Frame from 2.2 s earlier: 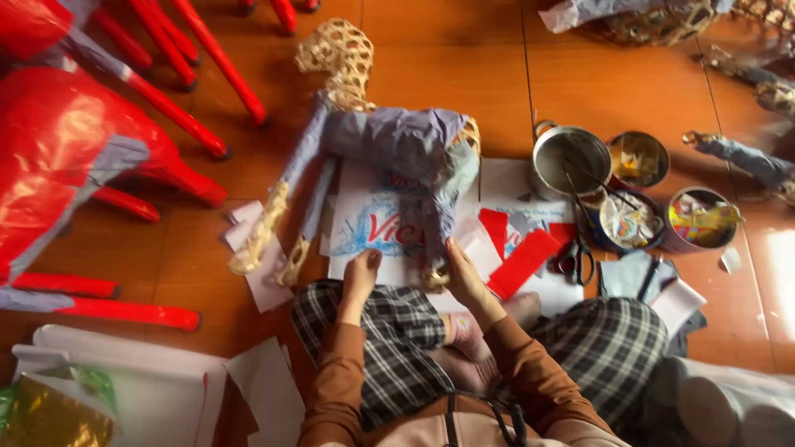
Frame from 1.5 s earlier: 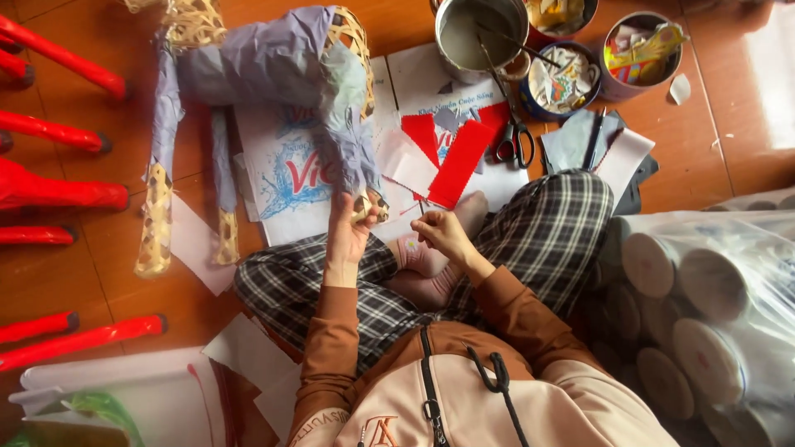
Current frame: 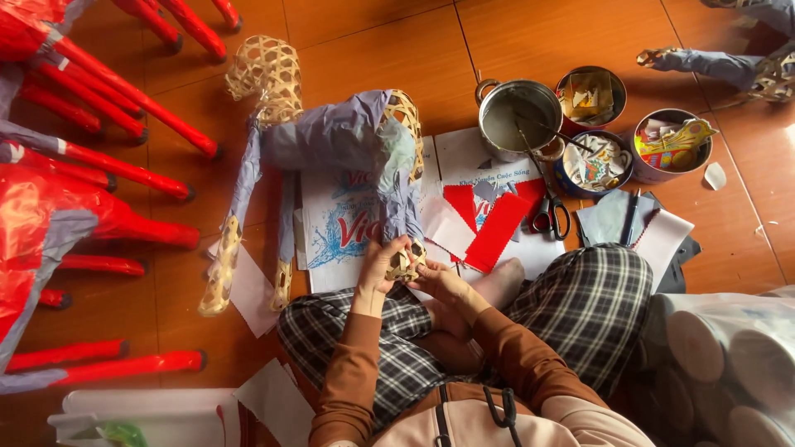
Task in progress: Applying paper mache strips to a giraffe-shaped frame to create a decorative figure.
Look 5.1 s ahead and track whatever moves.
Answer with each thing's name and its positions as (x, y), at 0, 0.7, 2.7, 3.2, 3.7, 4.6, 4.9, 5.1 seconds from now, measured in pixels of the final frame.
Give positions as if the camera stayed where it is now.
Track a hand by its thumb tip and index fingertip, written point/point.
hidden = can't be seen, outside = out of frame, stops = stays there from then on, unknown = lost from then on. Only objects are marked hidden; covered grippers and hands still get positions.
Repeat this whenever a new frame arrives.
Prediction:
black paper sheet: hidden hidden (521, 310) (474, 331) (546, 352) (582, 387) (586, 385) (621, 304)
long red paper strip with white back: (662, 245) (662, 245) (580, 287) (517, 255) (452, 351) (505, 348) (510, 355) (540, 370)
left hand: (410, 237)/(396, 227) (357, 245)/(382, 239) (499, 351)/(507, 315) (475, 331)/(495, 303) (465, 335)/(477, 334) (473, 324)/(484, 310) (506, 363)/(522, 358) (506, 364)/(518, 361)
right hand: (414, 264)/(406, 262) (413, 277)/(422, 253) (577, 276)/(555, 266) (531, 274)/(528, 256) (606, 411)/(602, 418) (624, 349)/(619, 355) (614, 360)/(625, 353) (657, 292)/(662, 297)

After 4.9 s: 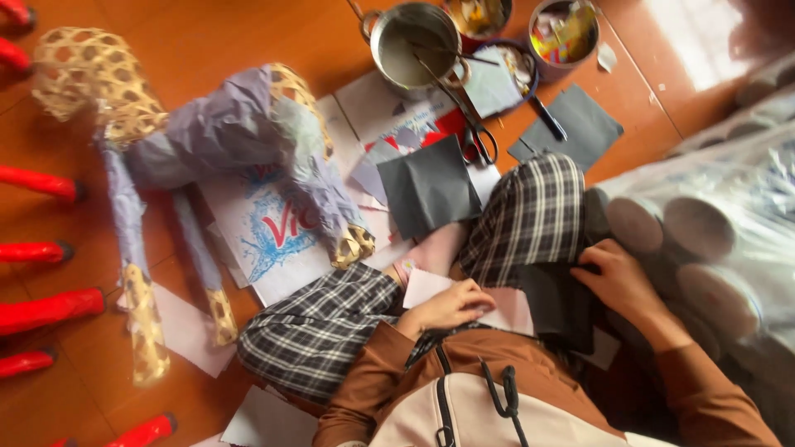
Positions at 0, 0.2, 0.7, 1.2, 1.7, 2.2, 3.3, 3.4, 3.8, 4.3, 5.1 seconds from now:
woven bamboo animal frame with grey-purple paper: (217, 130) (217, 130) (217, 130) (217, 130) (217, 130) (217, 130) (217, 137) (217, 138) (216, 139) (209, 142) (199, 143)
black paper sheet: (556, 304) (573, 227) (400, 267) (384, 259) (352, 268) (310, 275) (328, 266) (330, 263) (328, 263) (328, 266) (334, 272)
long red paper strip with white back: (484, 305) (517, 311) (421, 307) stops
left hand: (483, 314)/(495, 303) (484, 317)/(493, 309) (390, 282)/(380, 260) (339, 265)/(321, 260) (325, 272)/(334, 265) (304, 282)/(328, 258) (325, 261)/(330, 257) (325, 261)/(331, 255) (322, 262)/(329, 256) (321, 259)/(328, 254) (312, 275)/(326, 260)
right hand: (574, 273)/(581, 263) (601, 205)/(608, 209) (412, 258)/(410, 232) (406, 241)/(412, 243) (397, 240)/(389, 210) (342, 288)/(341, 281) (354, 241)/(359, 251) (355, 241)/(359, 248) (357, 248)/(358, 245) (353, 259)/(348, 257) (368, 297)/(352, 278)

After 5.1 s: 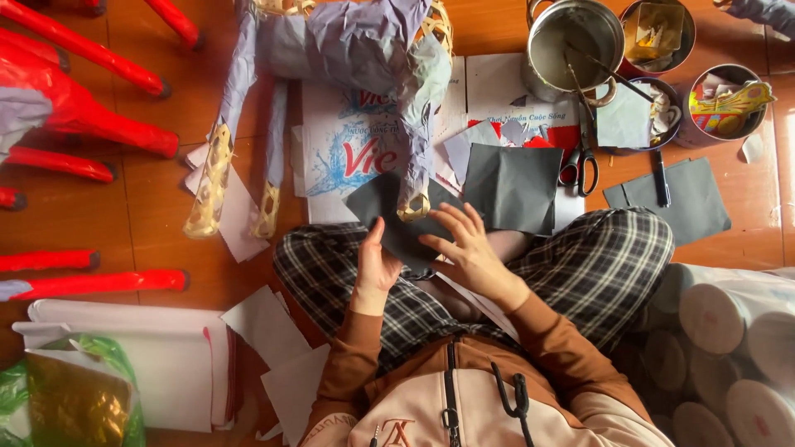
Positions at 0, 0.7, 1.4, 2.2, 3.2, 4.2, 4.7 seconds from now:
woven bamboo animal frame with grey-purple paper: (348, 43) (348, 43) (345, 53) (348, 45) (343, 49) (330, 54) (343, 54)
black paper sheet: (404, 221) (405, 195) (425, 209) (428, 212) (415, 204) (409, 209) (409, 211)
left hand: (381, 214)/(397, 207) (410, 201)/(402, 190) (426, 176)/(405, 158) (437, 177)/(415, 154) (433, 175)/(410, 151) (427, 178)/(419, 172) (422, 177)/(421, 197)
right hand: (425, 259)/(423, 234) (427, 179)/(434, 185) (421, 183)/(425, 183) (426, 247)/(427, 230) (424, 196)/(435, 169) (406, 229)/(424, 174) (487, 302)/(489, 273)

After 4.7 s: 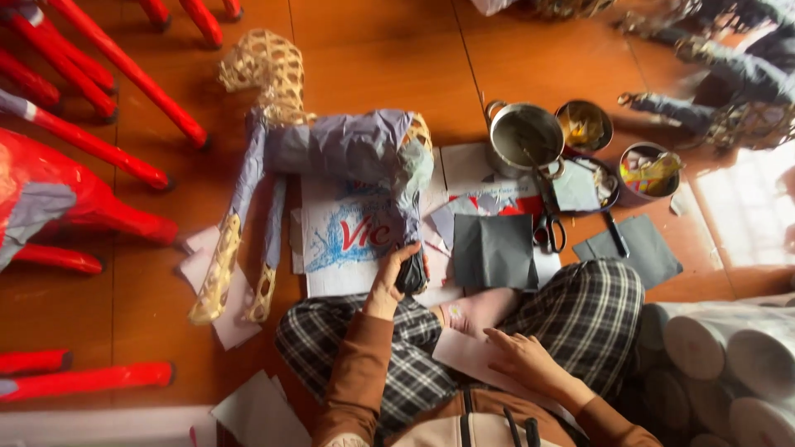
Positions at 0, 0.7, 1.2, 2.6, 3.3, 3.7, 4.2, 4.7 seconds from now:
long red paper strip with white back: (491, 365) (556, 296) (578, 176) (517, 257) (515, 252) (514, 237) stops
left hand: (420, 242)/(421, 260) (419, 251)/(414, 254) (415, 248)/(413, 256) (353, 238)/(377, 239) (395, 253)/(399, 259) (396, 256)/(395, 254) (435, 254)/(414, 241) (441, 255)/(409, 241)
right hand: (492, 358)/(488, 329) (521, 234)/(519, 221) (516, 134)/(517, 130) (409, 278)/(394, 258) (446, 263)/(443, 280) (438, 254)/(438, 258) (437, 256)/(437, 258) (445, 261)/(444, 271)

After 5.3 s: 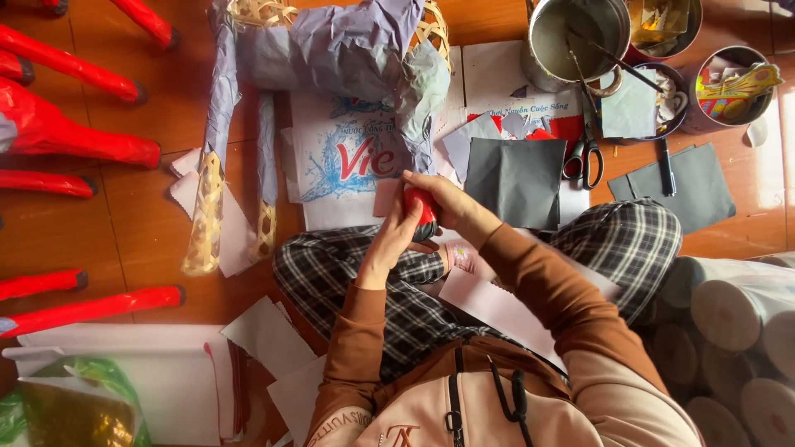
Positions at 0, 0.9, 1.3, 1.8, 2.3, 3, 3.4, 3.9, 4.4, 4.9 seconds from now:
black paper sheet: (425, 231) (415, 235) (411, 235) hidden hidden (418, 238) (418, 239) (402, 243) (394, 240) (401, 244)
long red paper strip with white back: (420, 206) (398, 203) (338, 153) (518, 224) (456, 179) (489, 171) (454, 152) (337, 79) (473, 161) (501, 146)
left hand: (419, 188)/(402, 173) (396, 206)/(401, 197) (357, 149)/(374, 152) (428, 185)/(388, 160) (438, 196)/(400, 169) (428, 196)/(394, 171) (439, 198)/(394, 152) (400, 96)/(361, 76) (418, 169)/(378, 143) (427, 181)/(406, 169)
right hand: (406, 179)/(407, 192) (410, 173)/(403, 192) (399, 183)/(426, 160) (433, 178)/(436, 179) (484, 158)/(488, 166) (411, 181)/(410, 178) (405, 158)/(397, 174) (403, 177)/(437, 131) (428, 156)/(436, 160) (570, 141)/(576, 129)

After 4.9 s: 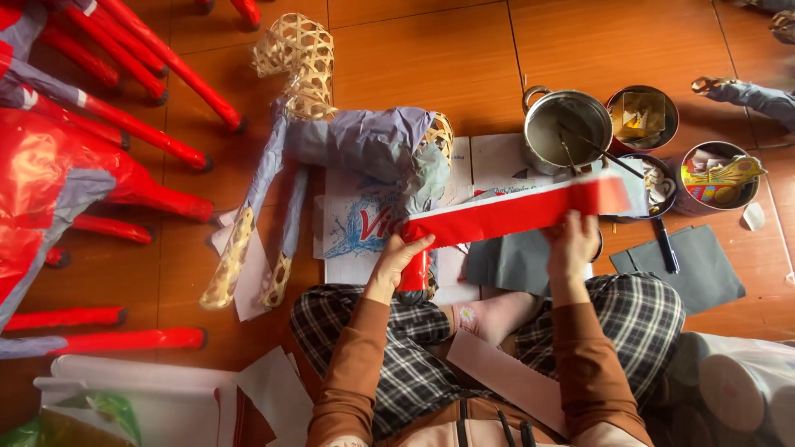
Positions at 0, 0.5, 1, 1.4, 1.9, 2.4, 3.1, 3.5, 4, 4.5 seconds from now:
long red paper strip with white back: (503, 214) (455, 234) (458, 239) (464, 234) (418, 260) (420, 267) (437, 211) (432, 231) (430, 232) (445, 230)
left hand: (437, 239)/(420, 230) (438, 240)/(426, 236) (439, 251)/(408, 226) (435, 253)/(408, 222) (418, 242)/(375, 207) (463, 172)/(440, 121) (442, 213)/(435, 223) (445, 224)/(426, 224) (446, 235)/(423, 224) (446, 244)/(405, 209)
right hand: (565, 212)/(570, 202) (414, 278)/(432, 256) (428, 276)/(440, 252) (405, 231)/(418, 240) (410, 223)/(408, 228) (422, 219)/(428, 213) (406, 263)/(430, 240) (412, 277)/(438, 252) (461, 215)/(451, 217) (508, 216)/(518, 226)

